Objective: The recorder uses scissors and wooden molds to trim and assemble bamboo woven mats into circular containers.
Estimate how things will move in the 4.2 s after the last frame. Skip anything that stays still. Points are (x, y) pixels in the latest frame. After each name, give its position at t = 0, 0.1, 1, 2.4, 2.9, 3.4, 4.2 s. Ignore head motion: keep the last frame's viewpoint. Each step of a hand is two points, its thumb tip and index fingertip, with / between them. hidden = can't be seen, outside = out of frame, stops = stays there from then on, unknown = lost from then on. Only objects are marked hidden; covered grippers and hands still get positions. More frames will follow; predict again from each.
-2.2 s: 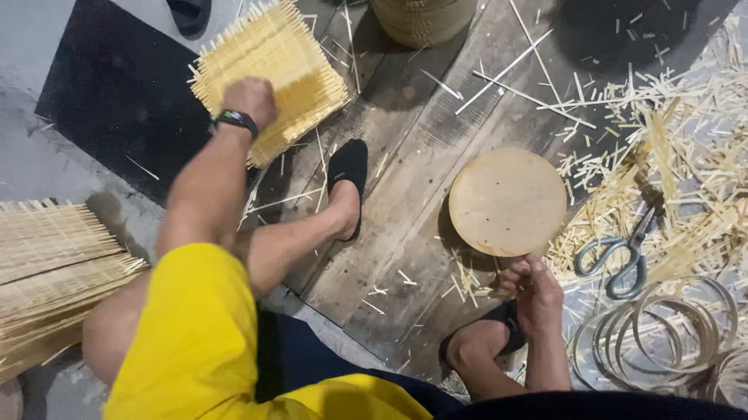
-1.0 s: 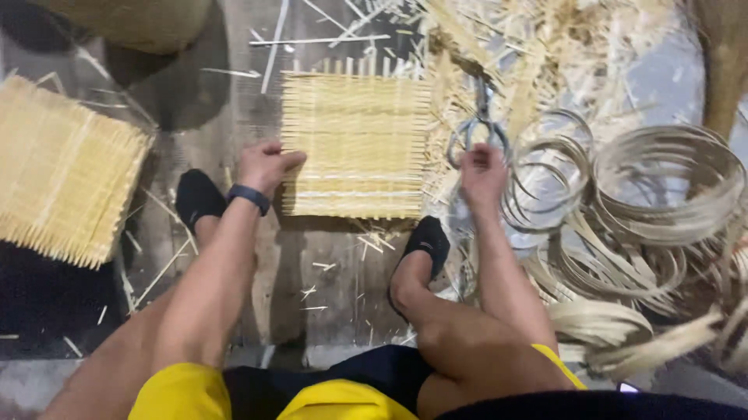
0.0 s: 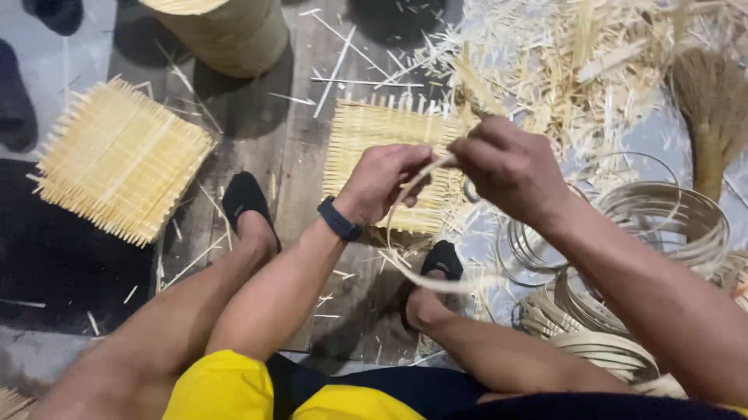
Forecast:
woven bamboo mat: (386, 152) (386, 152) (386, 152) (386, 152) (386, 152) (386, 152) (419, 150)
thin bamboo hoop: (453, 222) (456, 231) (430, 141) (387, 168) (391, 171) (389, 171) (403, 173)
left hand: (424, 137)/(441, 147) (416, 109)/(437, 158) (357, 111)/(374, 116) (333, 160)/(330, 158) (339, 172)/(332, 166) (339, 168)/(335, 163) (393, 127)/(392, 128)
right hand: (451, 156)/(456, 141) (426, 169)/(423, 158) (527, 138)/(497, 164) (436, 168)/(442, 161) (439, 170)/(443, 167) (440, 171)/(444, 167) (374, 219)/(370, 188)

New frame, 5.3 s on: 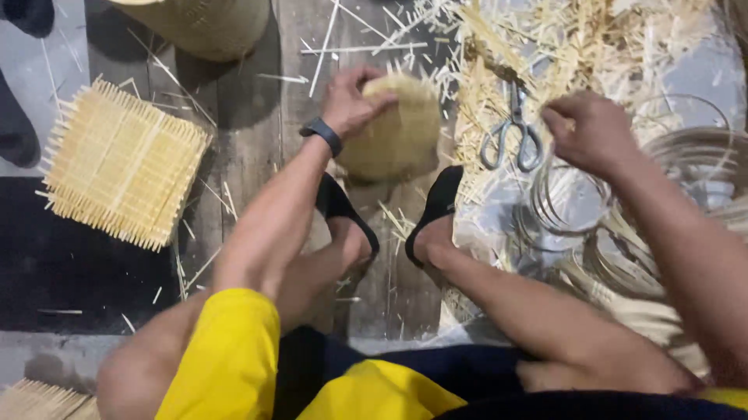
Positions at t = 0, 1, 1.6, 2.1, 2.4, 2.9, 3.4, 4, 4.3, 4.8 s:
woven bamboo mat: (395, 126) (397, 160) (394, 173) (394, 184) (394, 184) (400, 185) stops
round wooden mold: hidden (394, 158) (393, 168) (395, 177) (392, 175) (401, 179) stops
large metal scissors: (514, 124) (507, 156) (493, 180) (459, 197) (478, 191) (471, 190) (466, 183) (465, 195) (480, 194) (520, 178)
left hand: (394, 97)/(382, 77) (399, 178)/(400, 126) (414, 183)/(364, 142) (405, 200)/(396, 138) (412, 196)/(379, 139) (419, 201)/(388, 147) (414, 212)/(409, 149) (420, 213)/(410, 150) (417, 213)/(410, 150) (435, 202)/(396, 151)
right hand: (544, 116)/(547, 113) (496, 186)/(517, 177) (485, 199)/(488, 198) (441, 178)/(446, 193) (456, 199)/(476, 206) (479, 199)/(496, 190) (468, 194)/(491, 182) (466, 208)/(486, 198) (475, 203)/(492, 192) (497, 186)/(505, 195)

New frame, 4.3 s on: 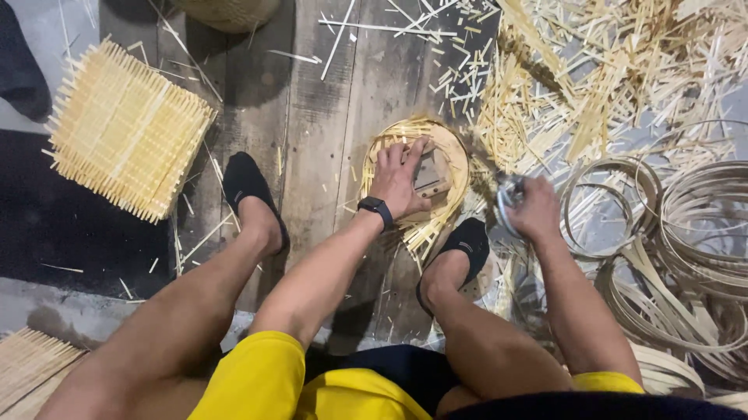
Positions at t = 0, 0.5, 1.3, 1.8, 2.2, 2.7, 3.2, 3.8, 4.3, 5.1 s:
large metal scissors: (500, 183) (549, 172) (489, 172) (508, 173) (493, 172) (492, 161) (484, 162) (484, 158) (481, 157) (465, 151)
left hand: (426, 203)/(426, 134) (447, 194)/(409, 135) (444, 206)/(441, 140) (435, 213)/(447, 147) (425, 219)/(446, 165) (418, 195)/(443, 151) (438, 205)/(436, 147) (433, 199)/(429, 156) (417, 210)/(429, 166) (416, 208)/(429, 138)
right hand: (493, 195)/(514, 185) (520, 182)/(528, 192) (488, 188)/(519, 178) (503, 191)/(541, 184) (509, 185)/(527, 179) (508, 173)/(523, 168) (494, 179)/(507, 180) (497, 172)/(510, 164) (496, 169)/(508, 162) (471, 167)/(499, 153)

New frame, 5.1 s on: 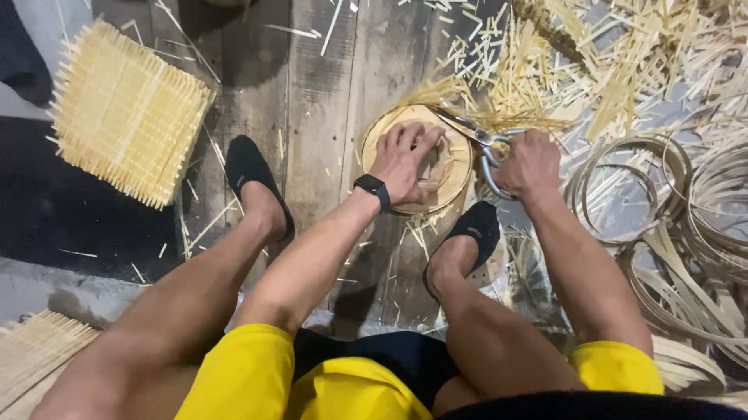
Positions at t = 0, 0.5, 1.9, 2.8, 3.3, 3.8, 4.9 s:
woven bamboo mat: (416, 155) (416, 156) (415, 167) (428, 160) (428, 160) (439, 164) (432, 164)
thin bamboo hoop: hidden hidden (415, 168) (428, 160) (428, 160) (439, 164) (432, 164)
round wooden mold: (416, 157) (416, 156) (415, 166) (427, 160) (427, 160) (437, 165) (431, 163)
large metal scissors: (480, 138) (495, 146) (486, 147) (609, 116) (552, 124) stops
left hand: (427, 198)/(440, 126) (414, 187)/(440, 130) (402, 196)/(449, 173) (397, 118)/(374, 102) (458, 29)/(449, 22) (460, 111)/(445, 116) (395, 192)/(401, 191)
right hand: (487, 155)/(518, 139) (510, 154)/(532, 149) (494, 162)/(521, 162) (592, 112)/(615, 121) (507, 154)/(516, 152) (485, 159)/(488, 158) (461, 197)/(458, 204)

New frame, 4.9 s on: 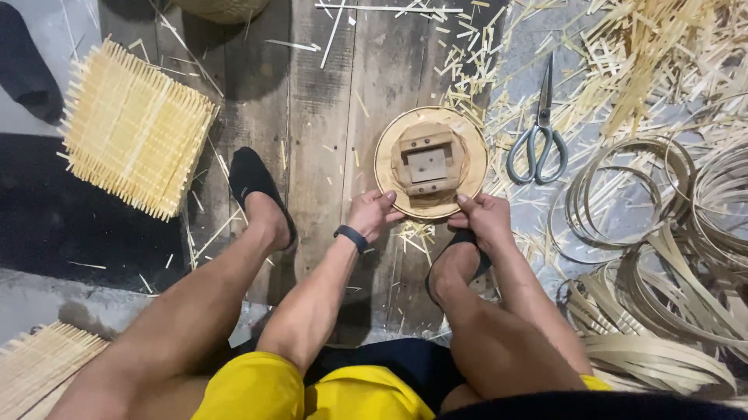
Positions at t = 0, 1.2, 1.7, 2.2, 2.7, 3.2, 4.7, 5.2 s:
woven bamboo mat: (430, 162) (408, 152) (376, 140) outside outside outside stops
thin bamboo hoop: (430, 162) (407, 152) (376, 140) (312, 88) (209, 2) outside outside hidden
round wooden mold: (429, 161) (480, 150) (532, 135) (537, 144) (538, 145) (522, 105) hidden hidden
woven bamboo mat: (138, 128) (138, 128) (138, 128) (138, 128) (138, 128) (138, 128) (405, 116) (494, 68)
left hand: (394, 191)/(400, 190) (353, 129)/(367, 138) (437, 168)/(424, 139) outside outside (381, 77)/(377, 74) (393, 205)/(400, 189) (330, 110)/(328, 110)
right hand: (460, 195)/(457, 202) (501, 167)/(508, 127) (522, 139)/(599, 112) (519, 156)/(588, 113) (521, 157)/(593, 115) (563, 118)/(547, 106) (482, 127)/(474, 114) (545, 115)/(547, 104)

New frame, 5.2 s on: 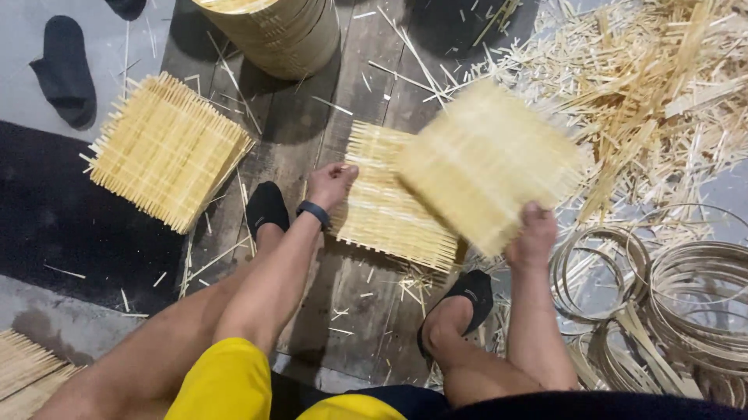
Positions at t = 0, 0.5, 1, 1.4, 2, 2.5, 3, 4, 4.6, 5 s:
woven bamboo mat: (491, 163) (562, 135) stops
woven bamboo mat: (395, 198) (421, 192) (421, 188) (423, 183) stops
thin bamboo hoop: hidden hidden hidden hidden hidden (687, 231) (572, 196) (483, 231) (455, 168) (423, 191)
left hand: (355, 170)/(351, 171) (366, 187)/(362, 183) (366, 183)/(356, 176) (401, 239)/(390, 243) (402, 250)/(404, 254) (437, 313)/(437, 314) (478, 208)/(496, 204) (442, 159)/(460, 183) (365, 132)/(386, 137) (373, 175)/(370, 170)
right hand: (531, 203)/(532, 196) (481, 205)/(481, 206) (463, 205)/(465, 206) (466, 201)/(469, 206) (607, 275)/(627, 272) (648, 265)/(643, 261) (591, 279)/(573, 273) (501, 182)/(520, 157) (541, 161)/(522, 169) (473, 197)/(479, 191)

